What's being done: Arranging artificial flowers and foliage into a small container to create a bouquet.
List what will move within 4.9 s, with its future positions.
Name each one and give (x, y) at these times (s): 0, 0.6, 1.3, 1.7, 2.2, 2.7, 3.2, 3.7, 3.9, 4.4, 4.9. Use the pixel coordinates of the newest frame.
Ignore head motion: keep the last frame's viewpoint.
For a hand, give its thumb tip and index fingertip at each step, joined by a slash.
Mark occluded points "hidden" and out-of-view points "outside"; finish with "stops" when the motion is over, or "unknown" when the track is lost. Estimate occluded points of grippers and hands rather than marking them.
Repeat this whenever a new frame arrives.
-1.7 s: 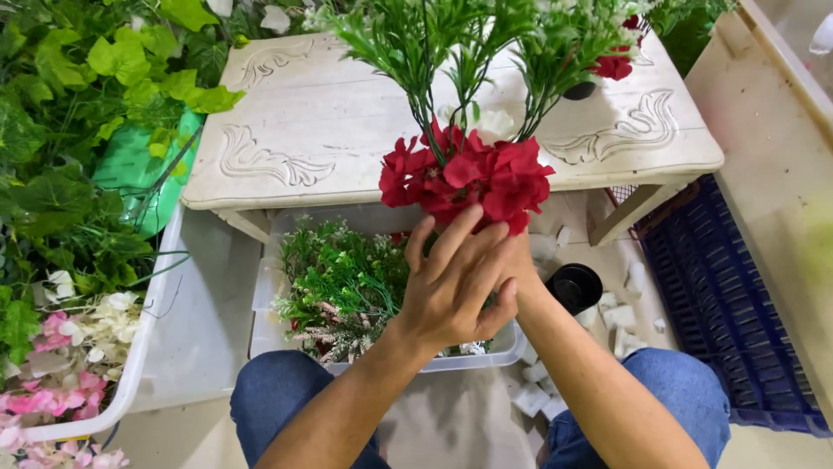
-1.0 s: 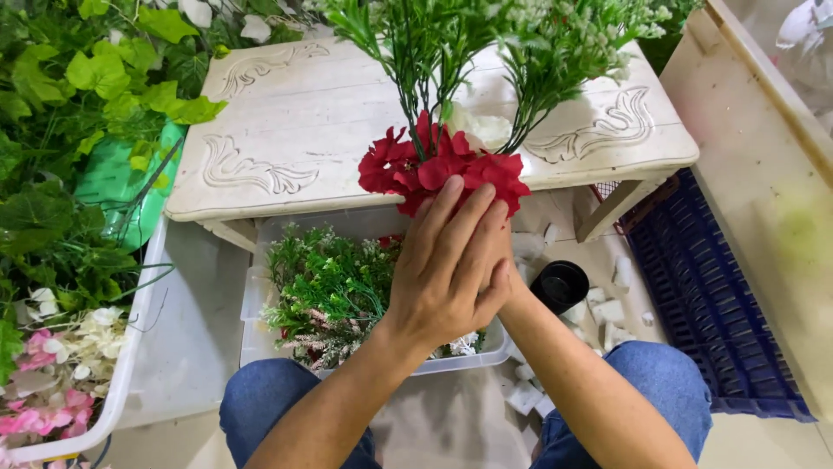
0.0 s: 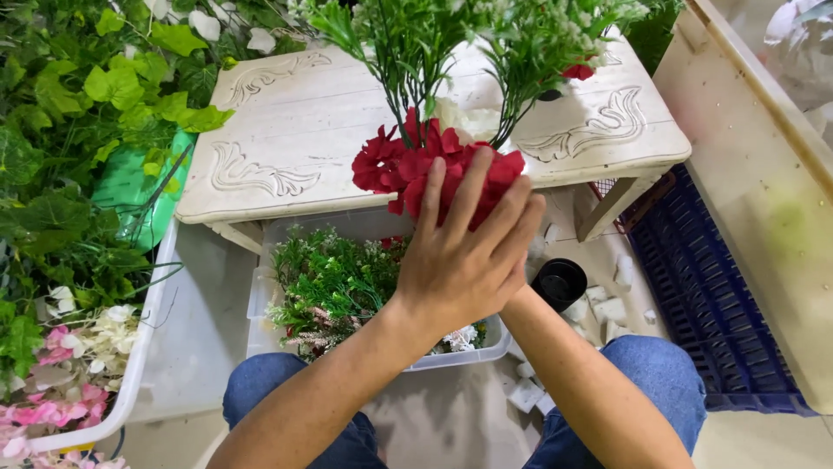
black pot with red flowers, white rose and green sprigs: (442, 137) (449, 130) (489, 127) (492, 125) (489, 125) (482, 138) (480, 134) (481, 136) (485, 138) stops
left hand: (519, 240)/(537, 204) (560, 262)/(574, 226) (456, 221)/(426, 160) (485, 232)/(464, 156) (478, 245)/(392, 155) (486, 251)/(442, 169) (478, 229)/(432, 153) (476, 216)/(431, 153) (484, 216)/(435, 141) (473, 216)/(433, 144) (494, 234)/(440, 157)
right hand: (499, 251)/(505, 234) (452, 214)/(463, 188) (451, 207)/(469, 170) (467, 195)/(477, 161) (488, 197)/(488, 183) (473, 208)/(473, 177) (467, 208)/(483, 202) (480, 210)/(486, 190) (483, 207)/(485, 181) (486, 201)/(487, 165) (473, 206)/(482, 178)

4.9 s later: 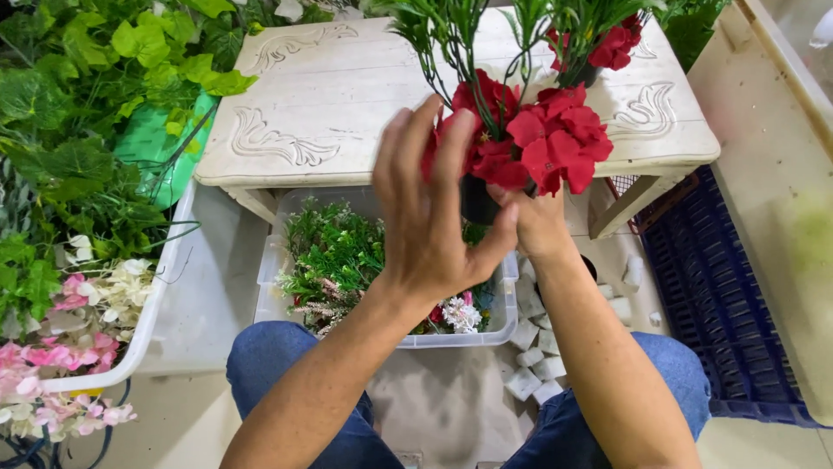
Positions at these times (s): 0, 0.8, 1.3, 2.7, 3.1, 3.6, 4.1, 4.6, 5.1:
black pot with red flowers, white rose and green sprigs: (515, 112) (495, 107) (497, 98) (521, 108) (519, 110) (487, 108) (496, 101) (481, 108) (479, 112)
left hand: (515, 204)/(468, 121) (521, 218)/(532, 169) (530, 224)/(544, 181) (507, 218)/(485, 161) (431, 191)/(399, 120) (467, 218)/(417, 157) (464, 192)/(443, 174) (461, 182)/(445, 156) (460, 195)/(438, 162)
right hand: (492, 182)/(503, 155) (479, 191)/(494, 168) (495, 212)/(506, 190) (492, 190)/(503, 149) (493, 172)/(508, 122) (457, 179)/(472, 148) (467, 187)/(508, 144) (445, 181)/(498, 133) (450, 188)/(494, 134)

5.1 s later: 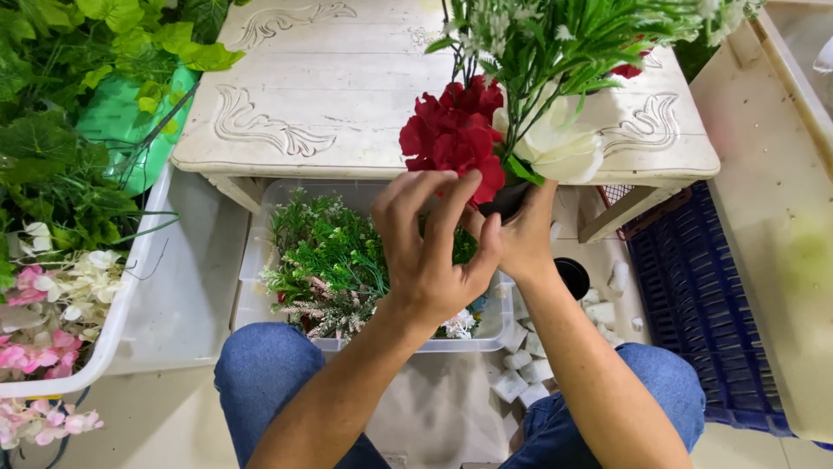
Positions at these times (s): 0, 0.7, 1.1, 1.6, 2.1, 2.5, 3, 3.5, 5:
black pot with red flowers, white rose and green sprigs: (508, 117) (504, 130) (522, 131) (541, 139) (535, 139) (544, 141) (538, 135) (521, 129) (436, 114)
left hand: (492, 213)/(472, 176) (444, 212)/(432, 162) (417, 207)/(395, 160) (429, 208)/(446, 182) (456, 210)/(463, 188) (492, 226)/(493, 205) (513, 242)/(516, 202) (442, 212)/(436, 162) (460, 223)/(434, 154)
right hand: (469, 197)/(521, 142) (475, 213)/(487, 172) (477, 209)/(491, 175) (500, 230)/(512, 206) (504, 239)/(518, 219) (501, 241)/(516, 223) (499, 239)/(516, 226) (458, 205)/(487, 192) (432, 246)/(483, 206)

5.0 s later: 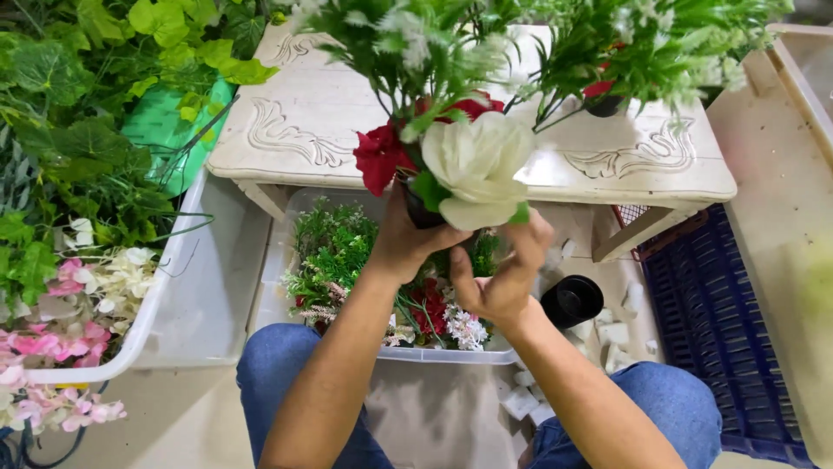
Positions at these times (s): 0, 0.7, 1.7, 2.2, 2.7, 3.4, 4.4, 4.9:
black pot with red flowers, white rose and green sprigs: (462, 128) (486, 152) (478, 156) (473, 151) (468, 147) (465, 147) (489, 106) (489, 107)
left hand: (481, 230)/(458, 164) (476, 246)/(468, 178) (484, 240)/(471, 181) (484, 232)/(469, 180) (478, 227)/(462, 170) (469, 229)/(449, 167) (484, 168)/(465, 127) (481, 167)/(461, 127)
right hand: (455, 249)/(506, 213) (488, 224)/(492, 199) (471, 231)/(483, 208) (467, 219)/(475, 209) (472, 227)/(479, 183) (525, 187)/(530, 170) (516, 134)/(510, 124) (507, 117)/(510, 112)

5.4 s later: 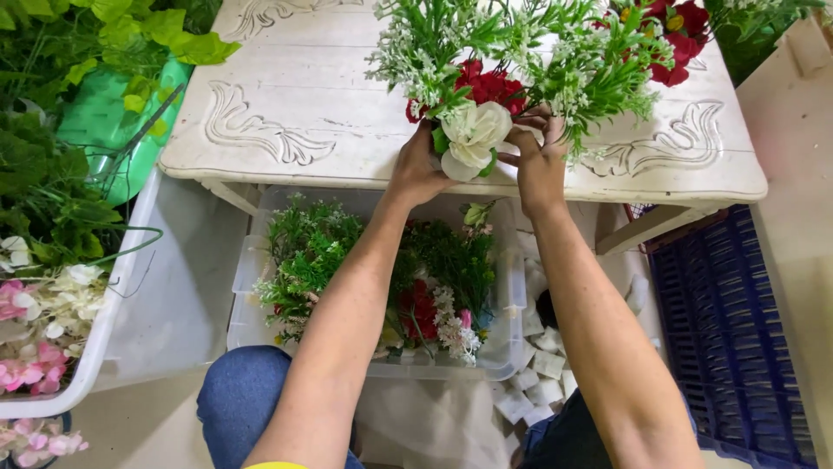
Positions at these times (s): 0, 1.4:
black pot with red flowers, white rose and green sprigs: (478, 95) (413, 32)
left hand: (477, 176)/(446, 116) (430, 110)/(396, 55)
right hand: (516, 126)/(525, 111) (429, 128)/(441, 73)

